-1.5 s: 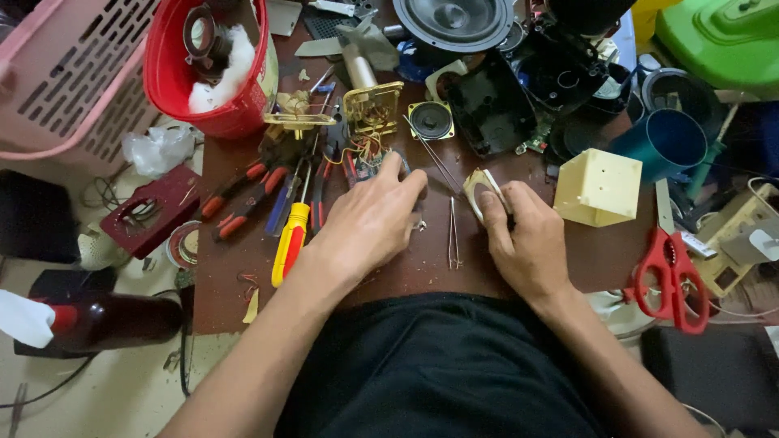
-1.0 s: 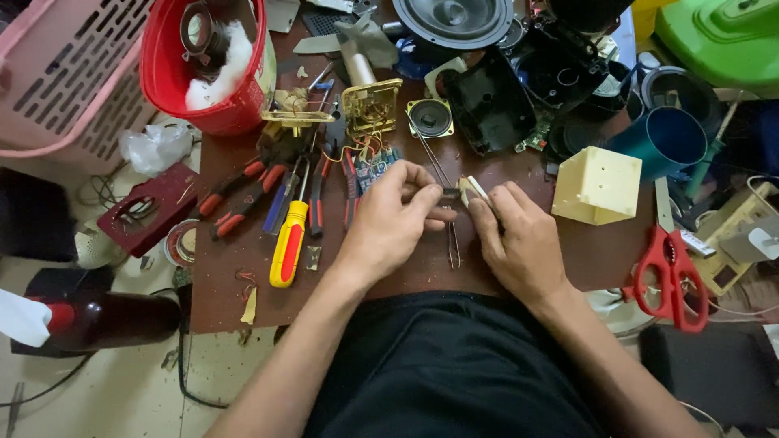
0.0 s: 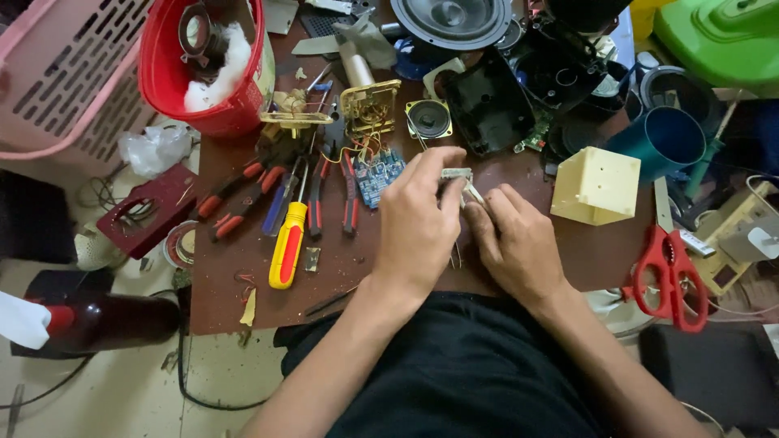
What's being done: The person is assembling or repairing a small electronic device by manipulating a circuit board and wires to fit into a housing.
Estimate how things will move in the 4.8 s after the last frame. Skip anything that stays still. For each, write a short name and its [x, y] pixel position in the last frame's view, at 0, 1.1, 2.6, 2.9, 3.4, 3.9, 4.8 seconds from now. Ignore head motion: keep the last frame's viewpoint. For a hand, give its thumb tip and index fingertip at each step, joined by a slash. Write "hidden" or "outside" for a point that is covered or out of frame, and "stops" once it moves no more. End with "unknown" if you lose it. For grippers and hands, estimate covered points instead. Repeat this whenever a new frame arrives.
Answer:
small metal blade: [455, 174] [454, 176] [451, 182] [449, 183] [443, 190] stops
left hand: [464, 178]/[466, 152] [461, 181]/[458, 183] [457, 183]/[461, 193] [457, 187]/[462, 196] [458, 188]/[462, 198] [463, 195]/[470, 200] [456, 193]/[457, 205]
right hand: [468, 207]/[485, 220] [470, 205]/[485, 220] [475, 206]/[486, 221] [473, 207]/[487, 222] [463, 213]/[482, 221] [465, 213]/[471, 220] [467, 219]/[464, 202]

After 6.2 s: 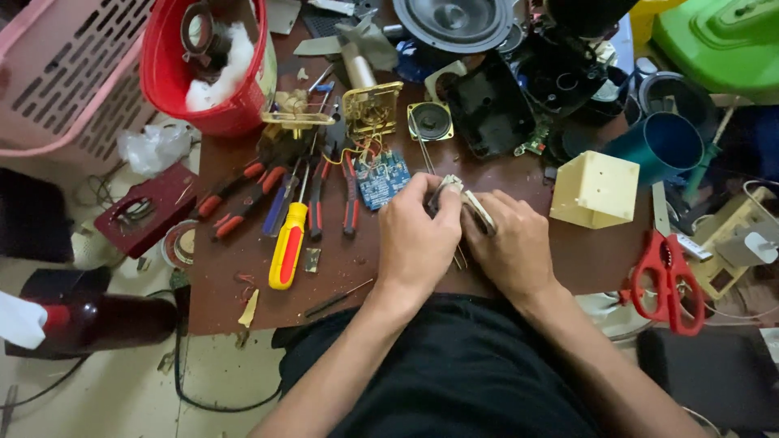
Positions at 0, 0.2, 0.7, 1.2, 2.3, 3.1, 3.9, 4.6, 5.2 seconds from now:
cream plastic speaker faceplate: [476, 207] [476, 205] [477, 206] [478, 208] [472, 200] [471, 196] [472, 200] [475, 207] [469, 222]
small metal blade: [439, 191] [444, 192] [445, 191] [446, 198] [445, 179] [445, 175] [445, 183] [434, 171] [436, 187]
left hand: [449, 190]/[454, 195] [456, 190]/[458, 196] [457, 191]/[458, 198] [460, 195]/[460, 205] [455, 179]/[461, 184] [457, 176]/[460, 182] [457, 182]/[463, 196] [441, 166]/[447, 171] [437, 184]/[445, 187]
right hand: [464, 211]/[468, 210] [464, 211]/[469, 212] [466, 214]/[473, 215] [468, 218]/[471, 214] [457, 210]/[457, 184] [459, 201]/[460, 191] [461, 206]/[458, 185] [460, 197]/[465, 187] [439, 229]/[489, 177]

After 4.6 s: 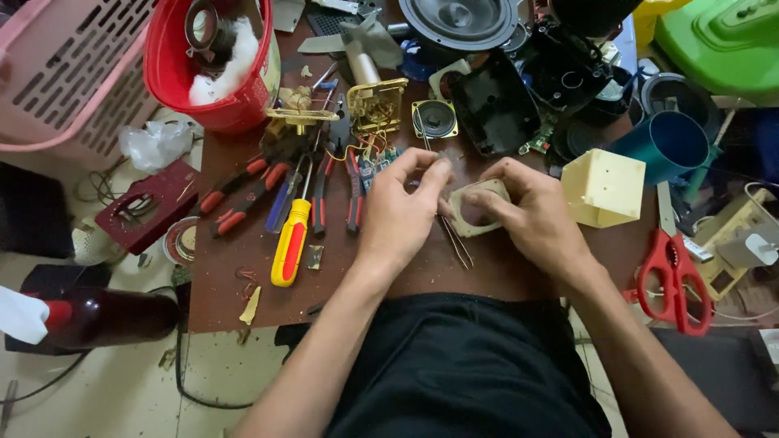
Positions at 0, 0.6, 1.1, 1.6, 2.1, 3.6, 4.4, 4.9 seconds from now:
cream plastic speaker faceplate: [478, 207] [472, 221] [488, 214] [451, 190] stops
small metal blade: [438, 170] [440, 186] [439, 174] [441, 172] [440, 176] stops
left hand: [445, 165]/[451, 170] [441, 183]/[448, 186] [439, 178]/[446, 178] [441, 181]/[447, 172] [441, 182]/[442, 188] stops
right hand: [463, 196]/[469, 186] [442, 228]/[492, 176] [473, 242]/[496, 176] [461, 222]/[447, 146] [447, 218]/[444, 155] [437, 211]/[447, 162] [440, 210]/[447, 162] [434, 219]/[445, 158]

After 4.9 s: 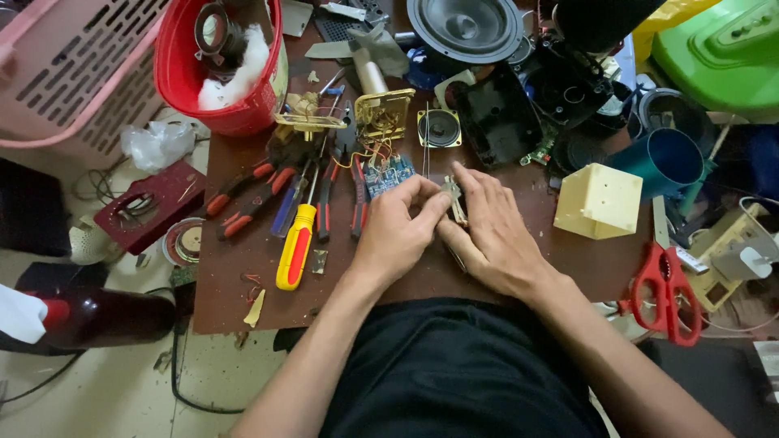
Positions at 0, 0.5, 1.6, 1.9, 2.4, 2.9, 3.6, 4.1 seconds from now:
small metal blade: [446, 189] [440, 177] [448, 198] [430, 179] [437, 180] [425, 175] stops
left hand: [448, 196]/[449, 200] [438, 184]/[441, 186] [451, 203]/[455, 204] [428, 182]/[435, 187] [439, 188]/[445, 193] [427, 180]/[433, 187] [427, 174]/[433, 181] [431, 179]/[437, 187]
right hand: [438, 226]/[451, 166] [461, 207]/[452, 170] [458, 206]/[452, 201] [455, 211]/[452, 205] [452, 213]/[450, 205] stops

